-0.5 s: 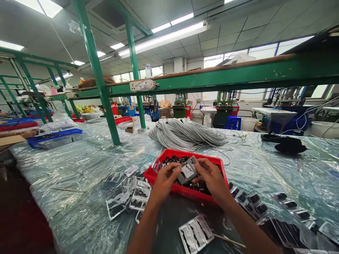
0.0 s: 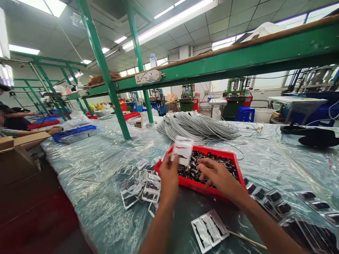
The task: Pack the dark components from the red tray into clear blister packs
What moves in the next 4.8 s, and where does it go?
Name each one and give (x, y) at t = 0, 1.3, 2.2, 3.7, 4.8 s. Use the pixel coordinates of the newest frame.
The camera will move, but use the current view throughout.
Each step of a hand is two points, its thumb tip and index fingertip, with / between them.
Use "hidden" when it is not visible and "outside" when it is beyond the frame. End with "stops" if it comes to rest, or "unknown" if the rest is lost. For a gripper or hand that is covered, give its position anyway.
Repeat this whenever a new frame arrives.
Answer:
clear blister pack with silver-white backing: (183, 150) (201, 166) (208, 159) hidden hidden
clear blister pack with silver-white backing: (210, 230) (210, 230) (210, 230) (204, 228) (211, 183)
left hand: (178, 156)/(177, 155) (191, 171)/(191, 176) (200, 168)/(197, 173) (150, 157)/(147, 163) (207, 173)/(210, 178)
right hand: (201, 165)/(199, 165) (206, 172)/(202, 185) (206, 169)/(210, 170) (211, 230)/(195, 217) (210, 166)/(209, 177)

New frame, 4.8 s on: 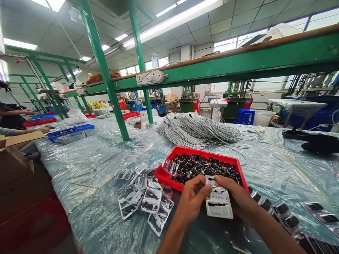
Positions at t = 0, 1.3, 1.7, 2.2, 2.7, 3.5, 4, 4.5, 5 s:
clear blister pack with silver-white backing: (218, 198) (214, 191) (211, 193) (205, 194) (216, 194) (219, 201) (212, 192) (212, 185) (214, 194)
left hand: (212, 185)/(215, 190) (204, 179)/(206, 181) (202, 180)/(205, 182) (198, 179)/(200, 182) (204, 184)/(212, 177) (211, 188)/(215, 189) (189, 168)/(190, 162) (205, 177)/(207, 179) (206, 182)/(208, 189)
right hand: (214, 175)/(213, 187) (213, 177)/(214, 177) (214, 183)/(210, 180) (212, 189)/(208, 186) (214, 177)/(210, 179) (217, 178)/(214, 177) (215, 178)/(212, 177) (213, 177)/(210, 175) (213, 190)/(212, 191)

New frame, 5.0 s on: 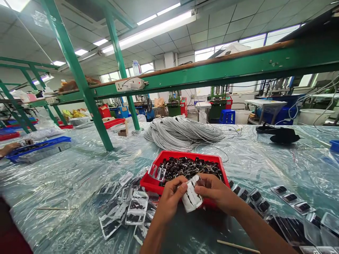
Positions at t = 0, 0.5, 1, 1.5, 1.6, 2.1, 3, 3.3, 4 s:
clear blister pack with silver-white backing: (191, 194) (192, 190) (186, 185) (183, 181) (182, 176) (189, 174) (191, 176) (190, 177) (186, 179)
left hand: (187, 184)/(190, 190) (185, 181)/(188, 185) (185, 180)/(184, 184) (180, 175)/(181, 180) (176, 173)/(179, 177) (183, 179)/(186, 182) (178, 177)/(180, 186) (180, 175)/(182, 179) (183, 180)/(179, 185)
right hand: (194, 190)/(194, 191) (192, 184)/(190, 181) (191, 186)/(187, 184) (197, 175)/(198, 174) (199, 173)/(200, 169) (193, 178)/(192, 188) (193, 180)/(188, 187) (189, 181)/(189, 182) (185, 190)/(186, 194)

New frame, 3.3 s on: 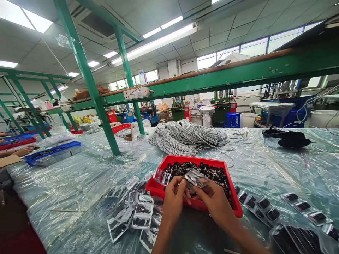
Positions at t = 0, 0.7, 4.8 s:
left hand: (185, 178)/(187, 183) (188, 184)/(185, 189) (186, 181)/(199, 185)
right hand: (194, 185)/(194, 186) (190, 194)/(191, 198) (224, 188)/(209, 168)

